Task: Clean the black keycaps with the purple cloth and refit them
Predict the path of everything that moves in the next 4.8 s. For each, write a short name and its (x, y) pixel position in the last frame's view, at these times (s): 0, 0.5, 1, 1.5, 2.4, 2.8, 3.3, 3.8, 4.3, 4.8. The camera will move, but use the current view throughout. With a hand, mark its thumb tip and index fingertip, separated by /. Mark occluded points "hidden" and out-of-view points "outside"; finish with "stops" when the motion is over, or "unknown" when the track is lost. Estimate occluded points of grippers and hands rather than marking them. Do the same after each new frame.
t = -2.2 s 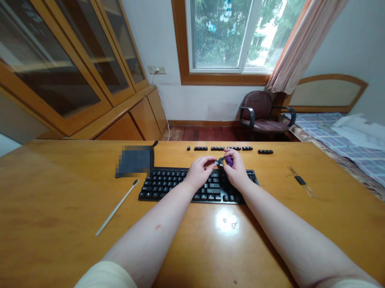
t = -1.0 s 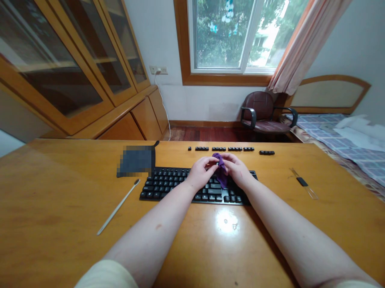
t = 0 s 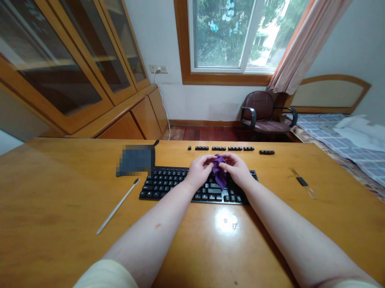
purple cloth: (220, 171) (220, 175) (219, 175) (219, 173) (219, 172) (219, 174) (219, 175) (221, 174) (226, 181) (226, 181)

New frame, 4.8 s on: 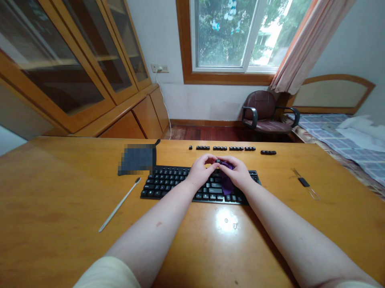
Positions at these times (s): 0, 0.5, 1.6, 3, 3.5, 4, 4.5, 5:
purple cloth: (227, 181) (227, 181) (235, 178) (248, 184) (248, 184) (249, 184) (249, 185) (261, 174)
black keycap: (218, 161) (218, 161) (225, 159) (234, 171) stops
left hand: (218, 164)/(216, 161) (218, 164)/(217, 161) (217, 163)/(217, 160) (219, 166)/(221, 166) stops
right hand: (219, 166)/(217, 159) (219, 165)/(218, 159) (227, 162)/(225, 157) (238, 175)/(233, 171) (238, 177)/(235, 175) (236, 177)/(235, 175) (236, 171)/(236, 171) (261, 156)/(266, 150)

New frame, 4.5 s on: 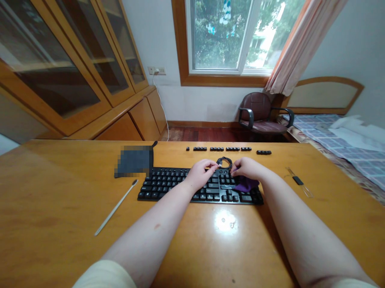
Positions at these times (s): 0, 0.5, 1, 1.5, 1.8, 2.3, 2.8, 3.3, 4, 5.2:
purple cloth: (245, 184) (257, 174) (257, 173) (256, 173) (245, 171) (220, 165) (223, 164) (220, 164) (217, 168) (216, 170)
black keycap: (258, 152) (258, 152) (258, 152) (256, 154) (247, 150) (214, 161) (215, 162) (214, 162) (212, 161) hidden
left hand: (216, 167)/(218, 168) (216, 167)/(218, 167) (216, 167)/(218, 168) (216, 167)/(218, 168) (216, 167)/(218, 165) (214, 164)/(217, 159) (213, 163)/(216, 159) (216, 165)/(218, 162) (214, 163)/(213, 161) (214, 163)/(214, 163)
right hand: (232, 171)/(233, 171) (257, 156)/(261, 150) (257, 155)/(257, 153) (257, 157)/(257, 154) (245, 154)/(245, 150) (217, 166)/(215, 161) (223, 164)/(219, 159) (221, 163)/(217, 158) (218, 165)/(215, 159) (216, 166)/(214, 161)

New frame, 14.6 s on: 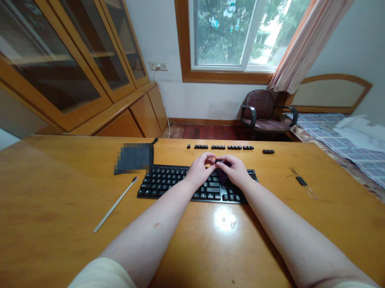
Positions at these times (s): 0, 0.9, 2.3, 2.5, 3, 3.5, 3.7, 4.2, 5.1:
purple cloth: (223, 176) (223, 176) (224, 174) (224, 174) (244, 170) (276, 173) (265, 178) (258, 185) (261, 171)
black keycap: (217, 161) (217, 161) (218, 162) (218, 161) (232, 157) (265, 156) (249, 167) (239, 171) hidden
right hand: (218, 164)/(215, 160) (217, 165)/(215, 160) (217, 164)/(219, 160) (217, 164)/(218, 160) (234, 160)/(231, 156) (266, 162)/(261, 159) (254, 170)/(249, 167) (244, 176)/(239, 174) (258, 151)/(262, 153)

